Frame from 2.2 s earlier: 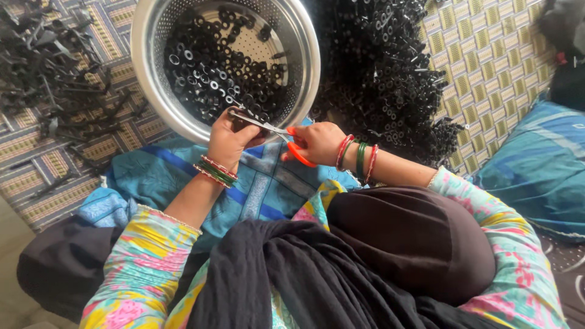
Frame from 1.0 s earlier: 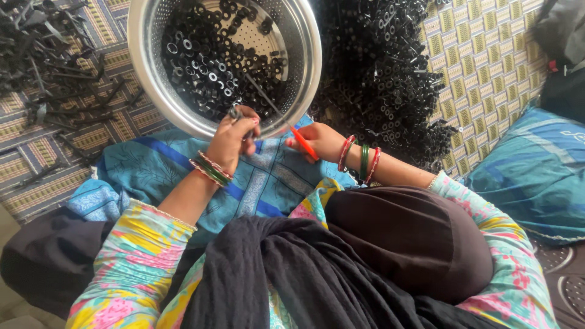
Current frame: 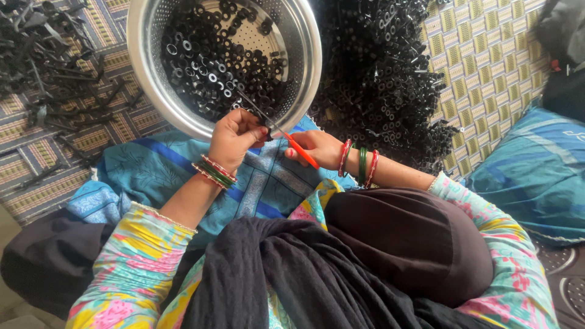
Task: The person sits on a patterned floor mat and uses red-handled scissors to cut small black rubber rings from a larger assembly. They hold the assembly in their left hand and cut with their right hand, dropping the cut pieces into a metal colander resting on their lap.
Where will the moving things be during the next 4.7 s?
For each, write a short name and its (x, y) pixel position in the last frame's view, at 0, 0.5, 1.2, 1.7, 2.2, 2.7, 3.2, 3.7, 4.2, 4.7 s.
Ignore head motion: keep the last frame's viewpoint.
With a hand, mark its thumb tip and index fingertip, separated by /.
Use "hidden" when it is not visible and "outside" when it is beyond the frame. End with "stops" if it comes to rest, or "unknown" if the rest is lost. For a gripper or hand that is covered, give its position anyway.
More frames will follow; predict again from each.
red-handled scissors: (281, 131) (282, 129) (282, 123) (293, 108) (283, 91) (275, 126) (275, 129) (277, 126) (283, 118) (278, 131)
black rubber ring strip: hidden hidden hidden (219, 58) (263, 115) (231, 104) (238, 111) (247, 119) (238, 115) (251, 117)
left hand: (268, 122)/(262, 117) (273, 128)/(269, 123) (215, 11)/(226, 3) (218, 51)/(225, 37) (275, 115)/(273, 100) (247, 100)/(240, 88) (262, 113)/(256, 93) (269, 123)/(261, 102) (254, 115)/(254, 99) (261, 109)/(254, 103)
right hand: (285, 153)/(294, 155) (284, 148)/(297, 159) (283, 141)/(297, 157) (282, 137)/(280, 129) (269, 125)/(266, 117) (280, 151)/(287, 131) (280, 157)/(289, 140) (281, 153)/(294, 142) (284, 142)/(298, 152) (284, 157)/(299, 151)

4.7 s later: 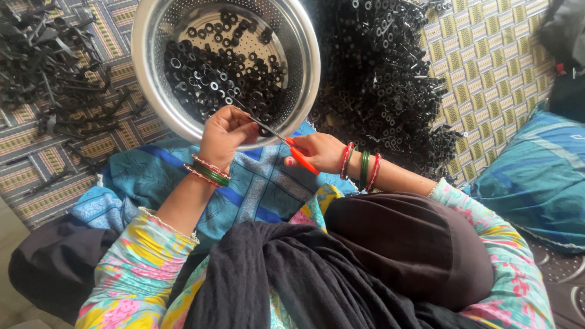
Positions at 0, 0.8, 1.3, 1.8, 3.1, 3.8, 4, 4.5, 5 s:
red-handled scissors: (280, 137) (283, 132) (285, 129) (289, 120) (307, 81) (278, 129) (276, 126) (276, 131) (277, 131)
black rubber ring strip: (251, 124) (269, 135) hidden hidden hidden hidden hidden hidden hidden
black rubber ring strip: hidden hidden hidden hidden (280, 120) (227, 99) (237, 107) (240, 118) (245, 124)
left hand: (261, 116)/(254, 110) (271, 125)/(266, 120) (154, 57)/(160, 63) (236, 86)/(246, 76) (259, 145)/(274, 131) (239, 102)/(232, 94) (256, 111)/(248, 98) (261, 120)/(252, 106) (267, 128)/(263, 112)
right hand: (285, 163)/(301, 157) (286, 152)/(296, 163) (287, 152)/(303, 164) (290, 142)/(302, 156) (285, 118)/(284, 116) (281, 155)/(287, 131) (281, 155)/(288, 129) (283, 159)/(297, 145) (283, 157)/(295, 145)

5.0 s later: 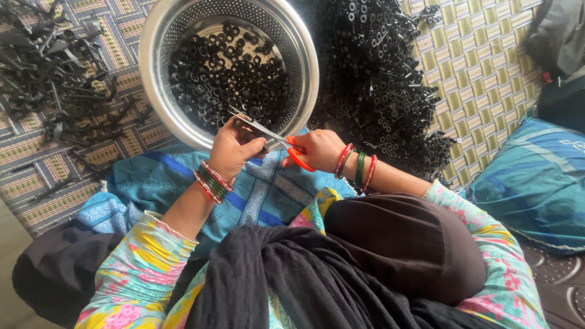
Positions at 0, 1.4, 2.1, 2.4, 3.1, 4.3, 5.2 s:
red-handled scissors: (277, 138) (279, 143) (283, 141) (284, 141) (284, 134) (289, 119) (285, 106)
black rubber ring strip: (247, 131) (252, 130) (242, 115) (240, 114) (255, 143) hidden hidden
black rubber ring strip: hidden hidden hidden hidden hidden (234, 109) (272, 142)
left hand: (268, 135)/(264, 119) (261, 127)/(255, 120) (246, 118)/(236, 103) (241, 117)/(233, 103) (259, 135)/(258, 119) (240, 113)/(227, 87) (277, 152)/(281, 130)
right hand: (283, 164)/(294, 151) (284, 168)/(303, 164) (291, 157)/(304, 172) (291, 157)/(306, 171) (286, 158)/(304, 168) (288, 148)/(290, 154) (273, 140)/(272, 137)

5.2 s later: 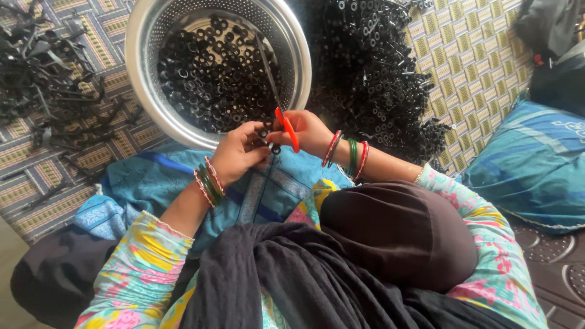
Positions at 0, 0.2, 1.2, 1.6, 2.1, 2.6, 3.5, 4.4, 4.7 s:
red-handled scissors: (278, 101) (280, 104) (271, 136) (270, 137) (273, 131) (272, 140) (273, 136) (278, 124) (277, 121)
black rubber ring strip: (267, 137) (236, 128) (244, 136) (243, 138) (241, 146) (246, 129) (259, 141) hidden hidden
left hand: (272, 148)/(275, 125) (247, 117)/(248, 109) (259, 133)/(251, 116) (258, 134)/(251, 117) (255, 135)/(259, 129) (242, 116)/(236, 109) (261, 132)/(256, 119) (218, 78)/(190, 55) (237, 82)/(246, 76)
right hand: (268, 136)/(267, 132) (275, 127)/(277, 134) (277, 159)/(288, 146) (278, 158)/(297, 152) (279, 156)/(298, 156) (279, 164)/(288, 154) (278, 157)/(288, 164) (280, 147)/(296, 160) (279, 149)/(285, 157)

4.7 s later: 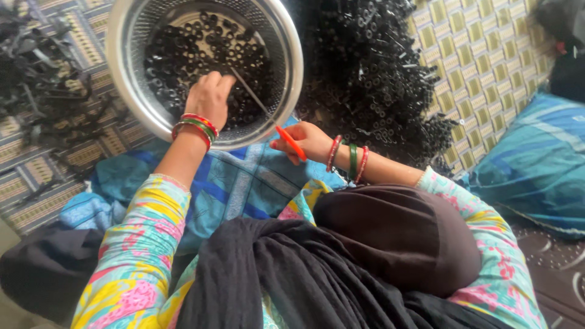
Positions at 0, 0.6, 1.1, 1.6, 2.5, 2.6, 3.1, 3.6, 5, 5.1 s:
red-handled scissors: (271, 117) (272, 117) (266, 133) (265, 132) (270, 127) (274, 122) (269, 137) (269, 134) (302, 96) (302, 96)
black rubber ring strip: hidden (207, 110) (227, 116) (234, 125) (221, 126) (222, 115) (238, 125) (248, 131) hidden hidden
left hand: (228, 77)/(237, 71) (213, 97)/(211, 88) (244, 119)/(231, 105) (250, 128)/(241, 109) (237, 119)/(239, 113) (227, 117)/(229, 104) (249, 122)/(239, 115) (257, 130)/(251, 118) (269, 94)/(282, 85) (260, 93)/(270, 89)
right hand: (272, 146)/(279, 154) (272, 146)/(292, 140) (274, 158)/(292, 147) (272, 159)/(291, 147) (272, 150)/(294, 156) (274, 144)/(292, 156) (274, 164)/(289, 156) (272, 158)/(288, 161) (294, 110)/(294, 129) (294, 112)/(294, 130)

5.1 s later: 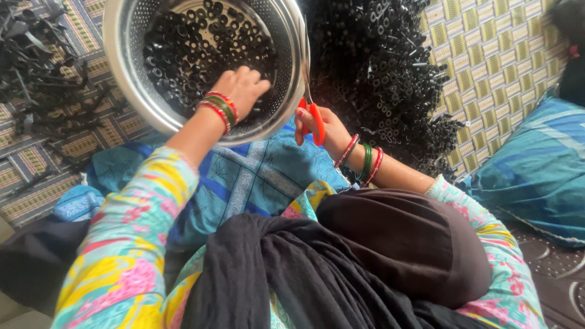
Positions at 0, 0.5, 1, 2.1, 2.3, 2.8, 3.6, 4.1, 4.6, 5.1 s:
red-handled scissors: (307, 91) (300, 91) (282, 102) (265, 126) (267, 129) (266, 128) (270, 127) (266, 131) (268, 128) (279, 112)
black rubber ring strip: hidden hidden (222, 112) (231, 115) (229, 120) (235, 124) (226, 100) (236, 119) (251, 130) hidden
left hand: (263, 86)/(274, 82) (263, 104)/(265, 105) (235, 111)/(224, 100) (247, 118)/(231, 101) (248, 119)/(235, 106) (256, 126)/(248, 104) (230, 103)/(230, 99) (244, 113)/(237, 109) (255, 120)/(250, 110) (91, 59)/(121, 48)
right hand: (298, 107)/(297, 126) (290, 111)/(293, 125) (278, 128)/(280, 135) (277, 146)/(284, 131) (276, 153)/(292, 143) (274, 154)/(293, 145) (273, 153)/(286, 149) (273, 159)/(291, 153) (272, 148)/(286, 158) (276, 134)/(290, 149)

